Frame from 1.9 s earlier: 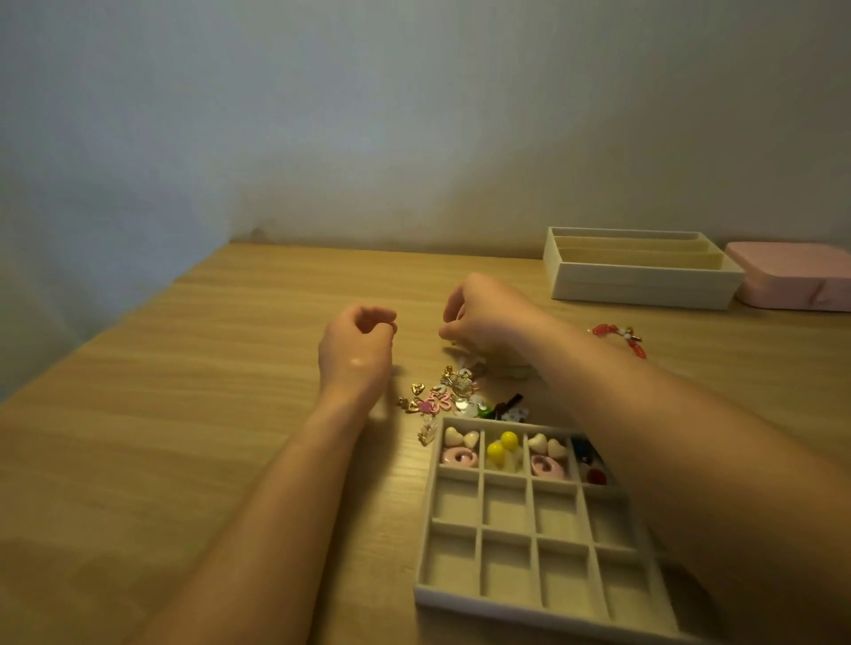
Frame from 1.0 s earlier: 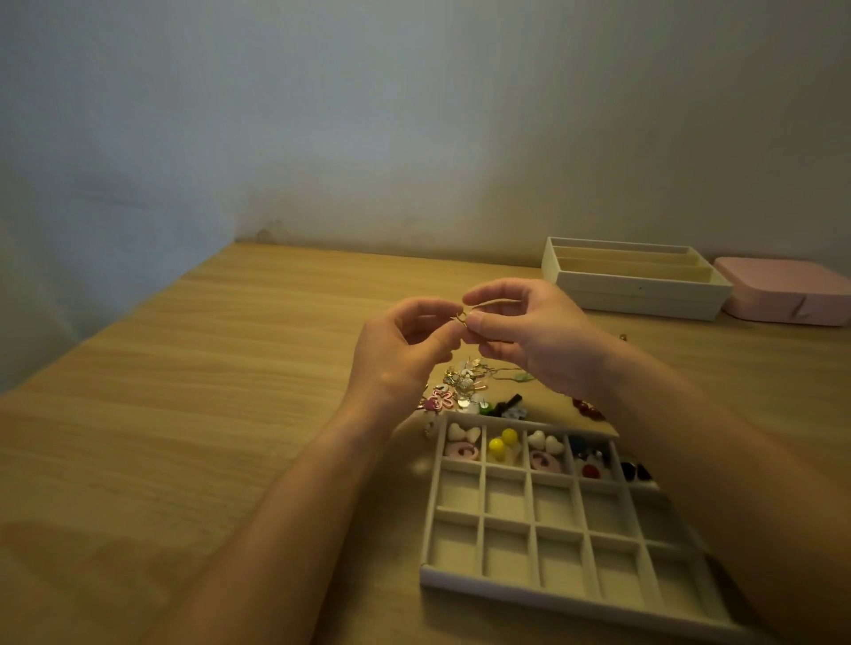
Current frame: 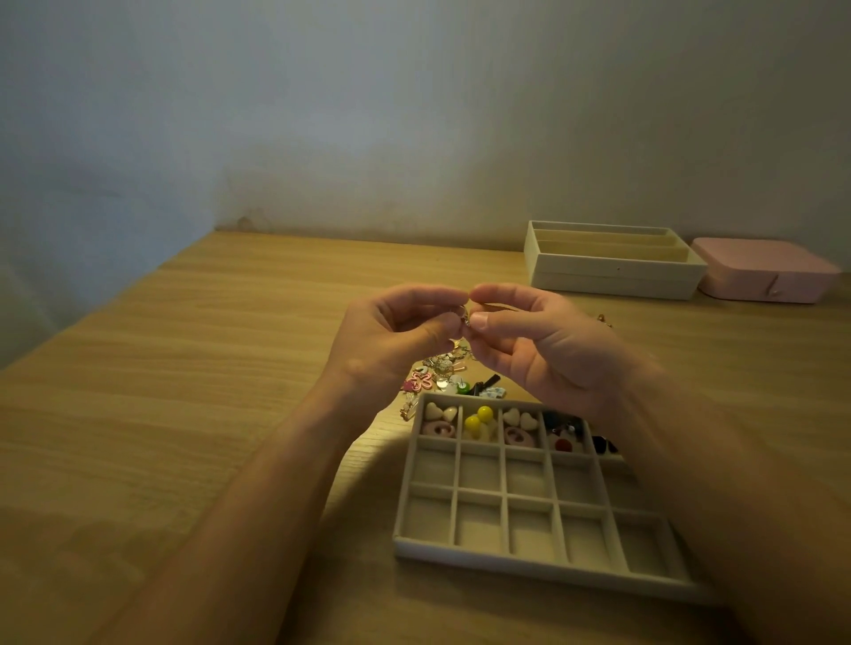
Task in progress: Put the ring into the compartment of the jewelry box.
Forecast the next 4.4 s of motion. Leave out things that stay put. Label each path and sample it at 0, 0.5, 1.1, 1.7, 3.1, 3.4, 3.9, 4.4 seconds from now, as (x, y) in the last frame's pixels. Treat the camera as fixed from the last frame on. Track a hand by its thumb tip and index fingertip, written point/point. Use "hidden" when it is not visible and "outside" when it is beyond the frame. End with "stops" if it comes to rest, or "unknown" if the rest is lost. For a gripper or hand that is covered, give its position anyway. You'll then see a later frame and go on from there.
gold hoop earring with small drop: (464, 318) (450, 317) (420, 334) (401, 332) (429, 336) (437, 418) (432, 470) (435, 472)
left hand: (452, 324)/(463, 298) (442, 312)/(449, 303) (414, 329)/(417, 327) (406, 340)/(404, 324) (420, 348)/(418, 337) (411, 406)/(410, 405) (416, 418)/(419, 415) (417, 415)/(421, 416)
right hand: (477, 327)/(464, 293) (457, 329)/(446, 314) (423, 339)/(422, 324) (395, 342)/(392, 333) (432, 335)/(419, 337) (441, 417)/(433, 424) (436, 471)/(423, 461) (434, 470)/(417, 464)

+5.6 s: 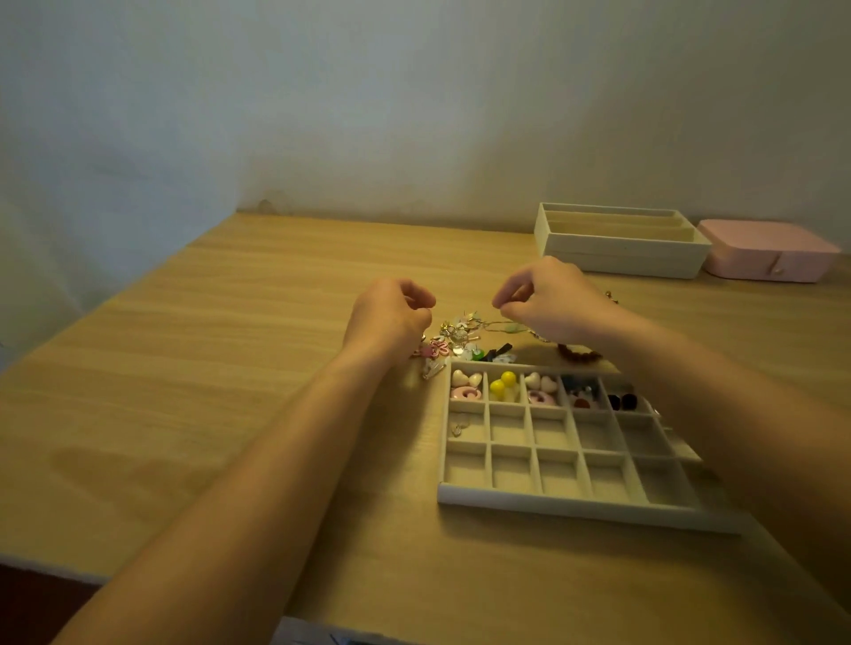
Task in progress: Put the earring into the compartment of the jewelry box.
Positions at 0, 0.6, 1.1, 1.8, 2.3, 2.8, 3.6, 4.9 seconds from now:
thin gold chain with charms: (487, 326) (487, 326) (487, 326) (487, 326) (487, 326) (487, 326) (441, 324) (422, 318)
left hand: (425, 311)/(435, 303) (446, 313)/(451, 311) (423, 295)/(428, 292) (416, 300)/(419, 284) (412, 313)/(424, 299) (426, 317)/(442, 318) (431, 325)/(440, 319) (404, 317)/(405, 315)
right hand: (502, 302)/(487, 301) (470, 313)/(464, 312) (477, 304)/(465, 296) (453, 345)/(447, 343) (448, 319)/(434, 310) (461, 314)/(453, 315) (453, 334)/(447, 327) (442, 329)/(433, 330)

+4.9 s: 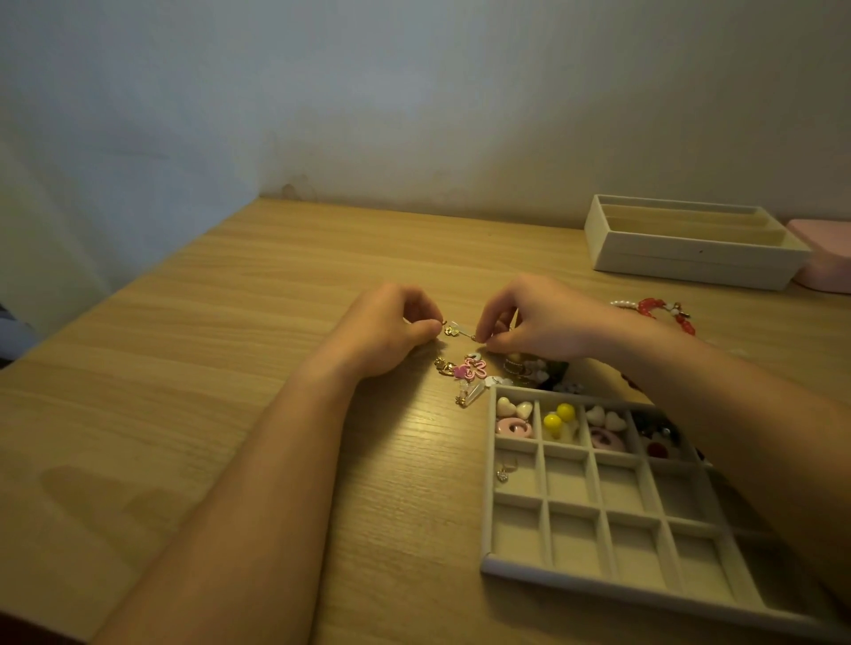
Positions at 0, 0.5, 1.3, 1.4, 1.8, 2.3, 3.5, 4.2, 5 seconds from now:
gold hoop earring with small drop: hidden hidden (467, 369) (467, 369) (467, 369) (467, 369) (504, 304) (521, 304) (546, 317)
thin gold chain with charms: (464, 334) hidden hidden hidden (481, 338) stops
pink flower earring: (469, 368) (464, 367) (495, 357) (495, 357) (495, 357) (494, 357) (509, 358) stops
left hand: (439, 326)/(441, 325) (441, 351)/(450, 343) (454, 313)/(453, 305) (458, 308)/(449, 296) (458, 365)/(463, 361) (448, 367)/(457, 363) (451, 348)/(457, 328) (518, 310)/(515, 305) (535, 336)/(542, 307)
right hand: (483, 343)/(473, 344) (454, 368)/(453, 362) (454, 305)/(452, 302) (451, 309)/(453, 303) (495, 326)/(484, 330) (484, 352)/(480, 348) (504, 305)/(497, 286) (526, 307)/(514, 273) (546, 307)/(541, 270)

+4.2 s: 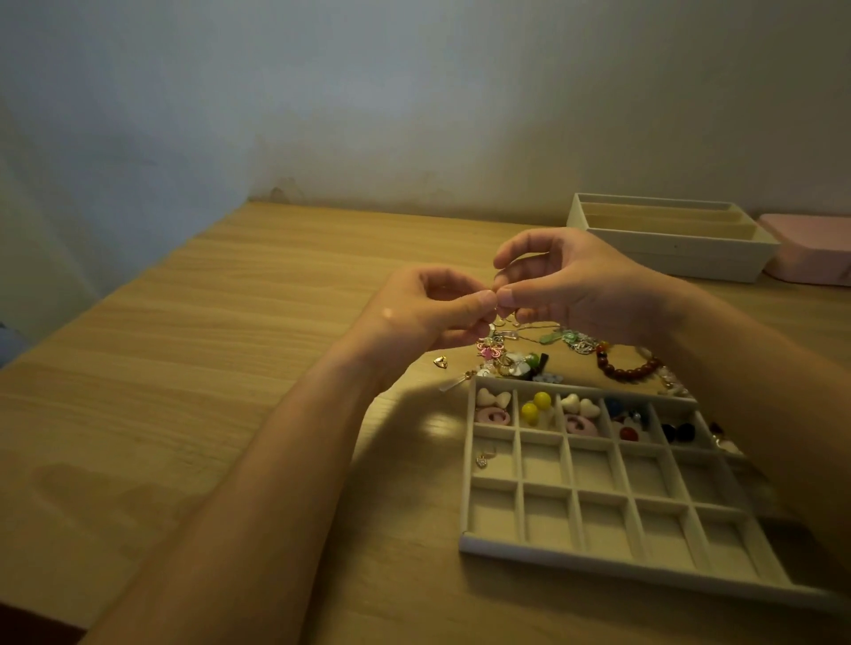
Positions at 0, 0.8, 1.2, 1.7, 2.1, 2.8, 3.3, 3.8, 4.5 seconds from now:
gold hoop earring with small drop: (496, 298) (514, 308) (506, 352) (491, 396) (501, 448) (497, 462) stops
left hand: (493, 304)/(491, 299) (501, 325)/(509, 298) (501, 365)/(504, 340) (500, 417)/(483, 394) (457, 395)/(454, 390) (469, 406)/(466, 406) (469, 403)/(469, 405) (448, 418)/(495, 452) (400, 337)/(435, 336)
right hand: (501, 300)/(490, 269) (514, 299)/(508, 264) (515, 340)/(501, 297) (493, 403)/(478, 375) (500, 447)/(491, 422) (493, 463)/(491, 445) (507, 417)/(487, 422) (541, 427)/(486, 407) (532, 327)/(505, 316)

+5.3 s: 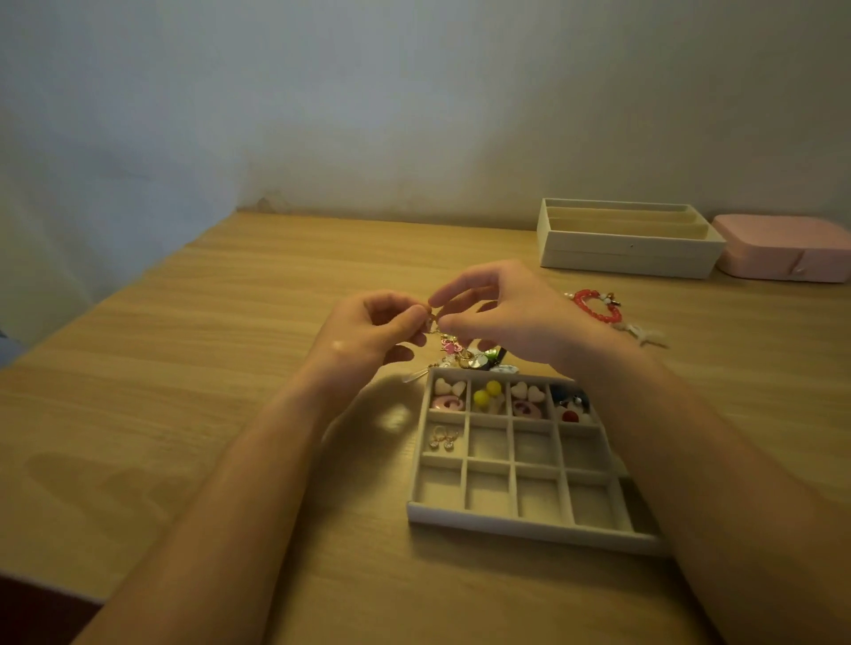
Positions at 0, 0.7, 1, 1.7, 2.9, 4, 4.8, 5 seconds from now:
gold triangular earring: (432, 319) (428, 321) (434, 309) (488, 433) (477, 444) (482, 444) stops
left hand: (425, 315)/(432, 315) (421, 320)/(426, 307) (422, 311)/(426, 315) (454, 362)/(456, 358) (462, 385)/(471, 378) (479, 411)/(500, 423) (384, 315)/(392, 318) (419, 307)/(403, 320)
right hand: (437, 320)/(429, 300) (419, 335)/(420, 308) (440, 316)/(427, 305) (485, 436)/(479, 431) (471, 440)/(467, 429) (511, 411)/(481, 428) (503, 319)/(465, 317) (499, 293)/(463, 289)

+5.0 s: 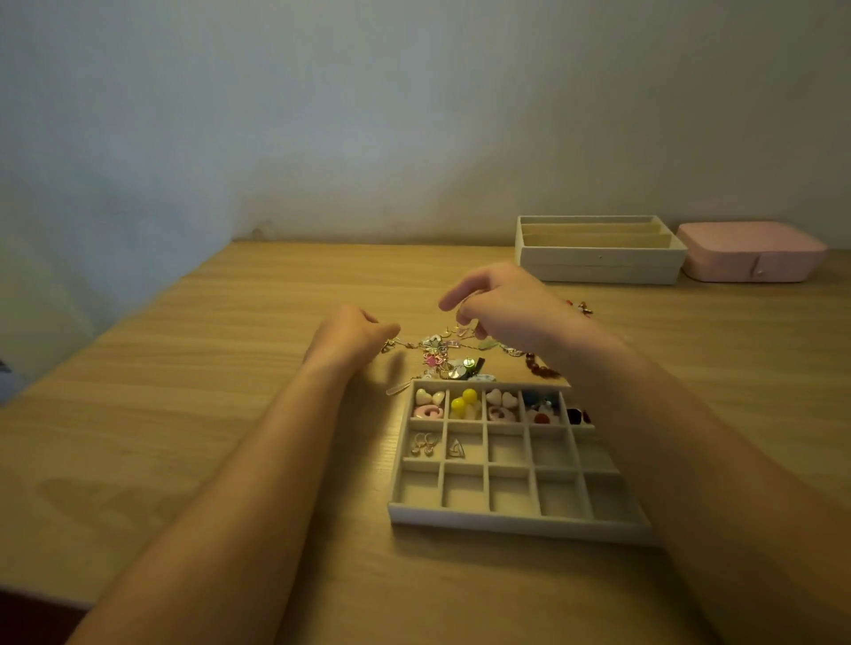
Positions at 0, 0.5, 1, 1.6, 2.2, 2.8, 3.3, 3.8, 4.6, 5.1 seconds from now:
thin gold chain with charms: (412, 346) (434, 336) (420, 334) (424, 342) (425, 313) (409, 310) (416, 330) (432, 331) (427, 332) (424, 330)
small white and gold earring: hidden hidden hidden hidden (447, 317) (445, 322) (437, 324) (441, 327) (433, 328) (441, 321)
left hand: (401, 325)/(387, 337) (412, 337)/(399, 339) (402, 335)/(389, 337) (406, 336)/(392, 341) (405, 316)/(400, 319) (382, 283)/(373, 278) (392, 319)/(388, 317) (422, 342)/(436, 336) (422, 337)/(419, 332) (411, 321)/(418, 312)
right hand: (469, 309)/(436, 306) (493, 313)/(469, 309) (430, 330)/(421, 329) (441, 338)/(450, 346) (449, 296)/(448, 303) (457, 296)/(445, 294) (434, 314)/(431, 315) (439, 335)/(434, 335) (439, 322)/(418, 325) (442, 317)/(436, 313)

